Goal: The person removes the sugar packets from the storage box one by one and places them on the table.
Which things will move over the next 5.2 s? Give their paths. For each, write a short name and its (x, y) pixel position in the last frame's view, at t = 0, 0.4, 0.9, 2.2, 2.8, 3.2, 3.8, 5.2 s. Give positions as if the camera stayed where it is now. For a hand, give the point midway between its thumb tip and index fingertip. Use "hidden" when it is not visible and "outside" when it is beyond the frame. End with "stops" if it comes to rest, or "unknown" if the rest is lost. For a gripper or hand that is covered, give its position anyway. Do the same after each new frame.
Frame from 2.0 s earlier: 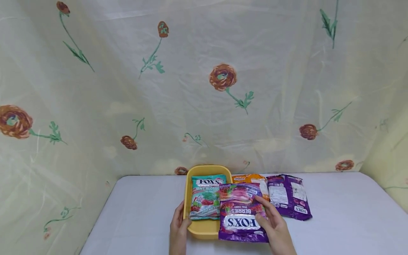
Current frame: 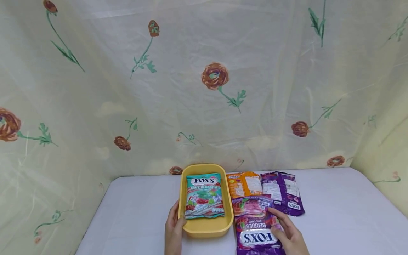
right hand: (271, 209) (271, 214) (272, 221) (274, 208) (247, 201) (227, 200) (220, 194) (218, 183)

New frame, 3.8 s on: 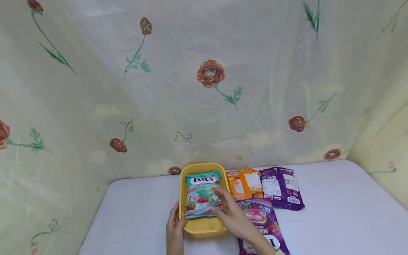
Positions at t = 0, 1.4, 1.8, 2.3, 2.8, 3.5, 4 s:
right hand: (220, 193) (218, 182) (218, 183) (215, 182) stops

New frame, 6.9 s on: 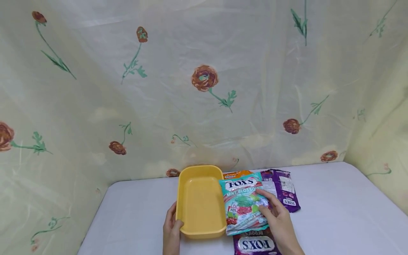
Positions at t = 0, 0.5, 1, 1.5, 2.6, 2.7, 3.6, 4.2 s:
teal Fox's Mint Blossom candy bag: (245, 203) (253, 207) (263, 210) (273, 215) (283, 220) (284, 220) (292, 223) (294, 224)
right hand: (261, 191) (270, 195) (281, 199) (289, 203) (300, 210) (300, 210) (308, 214) (307, 216)

